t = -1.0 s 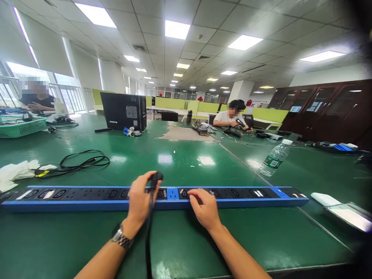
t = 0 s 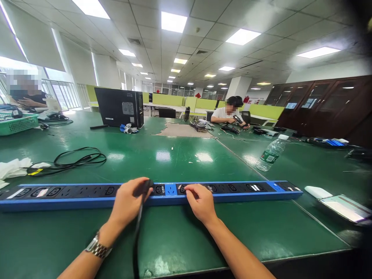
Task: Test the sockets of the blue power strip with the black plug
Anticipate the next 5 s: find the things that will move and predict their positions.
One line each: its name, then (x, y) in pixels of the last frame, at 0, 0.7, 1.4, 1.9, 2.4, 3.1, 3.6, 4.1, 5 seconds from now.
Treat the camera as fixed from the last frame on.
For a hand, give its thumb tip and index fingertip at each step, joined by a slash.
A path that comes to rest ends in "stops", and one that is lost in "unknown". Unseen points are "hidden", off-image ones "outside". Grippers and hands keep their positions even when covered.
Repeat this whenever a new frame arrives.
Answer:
black power plug with cord: (145, 185) (171, 188) (171, 187) (181, 190) (213, 183) (208, 184) (207, 186) (206, 187) (201, 187)
left hand: (151, 188)/(149, 181) (171, 190)/(173, 183) (168, 191)/(169, 185) (176, 196)/(178, 189) (175, 194)/(178, 191) (173, 193)/(177, 191) (174, 194)/(177, 192) (173, 193)/(176, 192) (177, 196)/(178, 186)
right hand: (189, 190)/(184, 191) (189, 190)/(183, 191) (188, 191)/(183, 191) (179, 196)/(181, 184) (222, 178)/(215, 177) (210, 181)/(205, 179) (202, 185)/(203, 180) (201, 187)/(201, 182) (192, 187)/(198, 182)

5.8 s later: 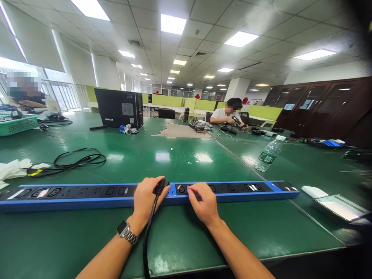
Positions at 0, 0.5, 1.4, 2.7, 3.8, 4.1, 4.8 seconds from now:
black power plug with cord: (162, 184) (167, 186) (164, 185) (167, 187) (164, 185) (169, 187) (170, 184)
left hand: (167, 186)/(164, 179) (173, 188)/(169, 184) (171, 184)/(167, 181) (171, 189)/(169, 182) (168, 184)/(166, 182) (174, 187)/(172, 182) (175, 185)/(171, 183)

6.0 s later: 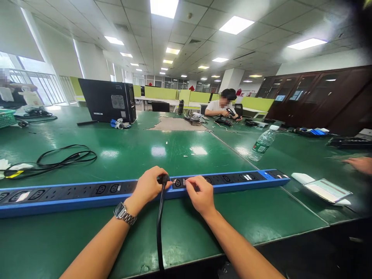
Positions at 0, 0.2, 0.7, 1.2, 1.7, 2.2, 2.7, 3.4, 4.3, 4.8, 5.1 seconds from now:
black power plug with cord: (163, 179) (164, 180) (167, 183) (168, 184) (168, 187) (168, 184) stops
left hand: (170, 183)/(167, 179) (170, 183)/(168, 179) (171, 187)/(169, 180) (176, 188)/(174, 173) (174, 195)/(174, 181) (172, 186)/(172, 176) (171, 183)/(170, 176) (171, 185)/(171, 179) (169, 184)/(170, 178) stops

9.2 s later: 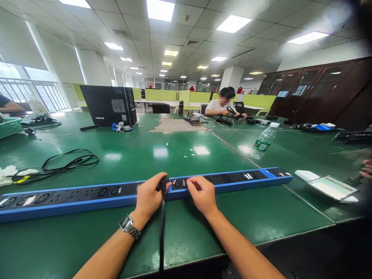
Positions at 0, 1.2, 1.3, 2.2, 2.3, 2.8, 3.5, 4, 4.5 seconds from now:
black power plug with cord: (163, 183) (118, 184) (126, 186) (127, 191) (127, 190) (123, 192) stops
left hand: (167, 181)/(165, 175) (130, 182)/(128, 180) (133, 186)/(133, 183) (136, 202)/(133, 183) (136, 202)/(133, 183) (131, 196)/(127, 186) (135, 203)/(130, 182) (134, 202)/(130, 183) (134, 199)/(129, 186)

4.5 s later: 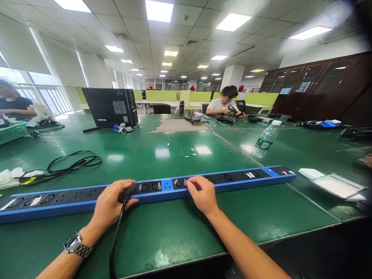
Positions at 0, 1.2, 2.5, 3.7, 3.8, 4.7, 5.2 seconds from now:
black power plug with cord: (126, 192) (126, 193) (116, 183) (168, 185) stops
left hand: (137, 198)/(132, 186) (133, 195)/(133, 183) (124, 184)/(118, 177) (169, 191)/(170, 181) (170, 194)/(170, 181) (163, 190)/(168, 181) (165, 188)/(169, 179)

